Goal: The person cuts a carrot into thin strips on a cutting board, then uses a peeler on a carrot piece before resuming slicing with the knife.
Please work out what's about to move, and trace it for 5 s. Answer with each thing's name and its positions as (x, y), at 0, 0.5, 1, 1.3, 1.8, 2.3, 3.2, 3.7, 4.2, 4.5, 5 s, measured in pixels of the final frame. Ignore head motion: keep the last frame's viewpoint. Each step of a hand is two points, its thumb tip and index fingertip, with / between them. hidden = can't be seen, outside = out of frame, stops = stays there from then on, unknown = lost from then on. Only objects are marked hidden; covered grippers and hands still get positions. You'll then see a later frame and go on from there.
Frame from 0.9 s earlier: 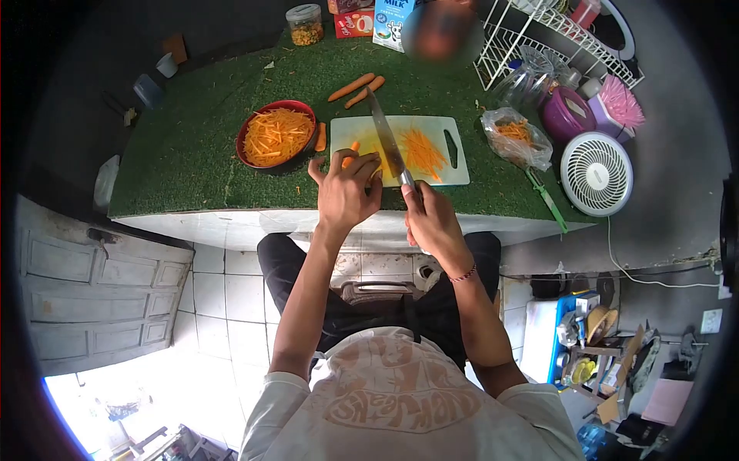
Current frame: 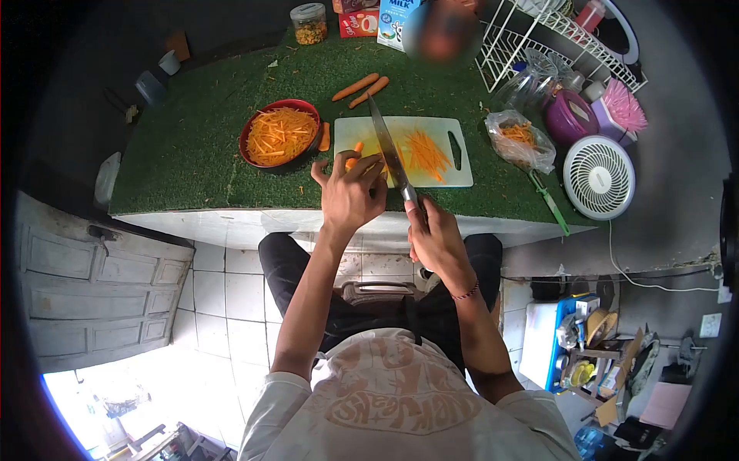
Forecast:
kitchen knife: (400, 175) (397, 175) (396, 176) (395, 176) (409, 181) (398, 189) (410, 182) (411, 183) (406, 185) (402, 183) (410, 163)
left hand: (378, 179)/(381, 163) (378, 177)/(381, 164) (379, 177)/(381, 164) (379, 177)/(380, 164) (378, 177)/(381, 164) (365, 168)/(368, 152) (390, 182)/(382, 163) stops
right hand: (407, 202)/(409, 216) (404, 207)/(410, 214) (400, 206)/(412, 213) (398, 204)/(410, 212) (416, 201)/(420, 218) (403, 206)/(406, 223) (419, 208)/(421, 225) (420, 212)/(423, 224) (414, 215)/(421, 223) (407, 213)/(419, 216) (416, 186)/(421, 205)

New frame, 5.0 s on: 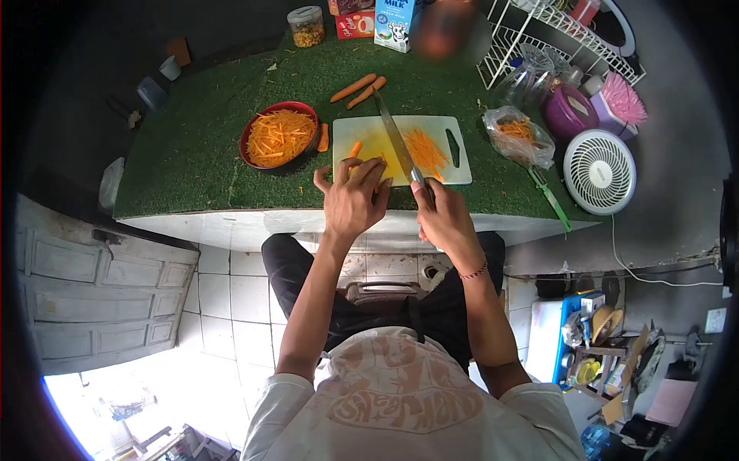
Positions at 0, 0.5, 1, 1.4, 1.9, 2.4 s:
kitchen knife: (408, 161) (400, 186) (406, 184) (399, 178) (402, 182) (413, 180)
thin carrot slice: (383, 165) (374, 178) (383, 175) (383, 175) (384, 173) (391, 174)
left hand: (386, 182)/(382, 167) (373, 197)/(367, 178) (381, 186)/(378, 174) (377, 193)/(381, 176) (378, 194)/(379, 177) (388, 195)/(389, 176)
right hand: (413, 184)/(419, 203) (409, 207)/(412, 220) (411, 203)/(414, 218) (402, 196)/(404, 211) (408, 202)/(409, 218) (419, 202)/(420, 215)

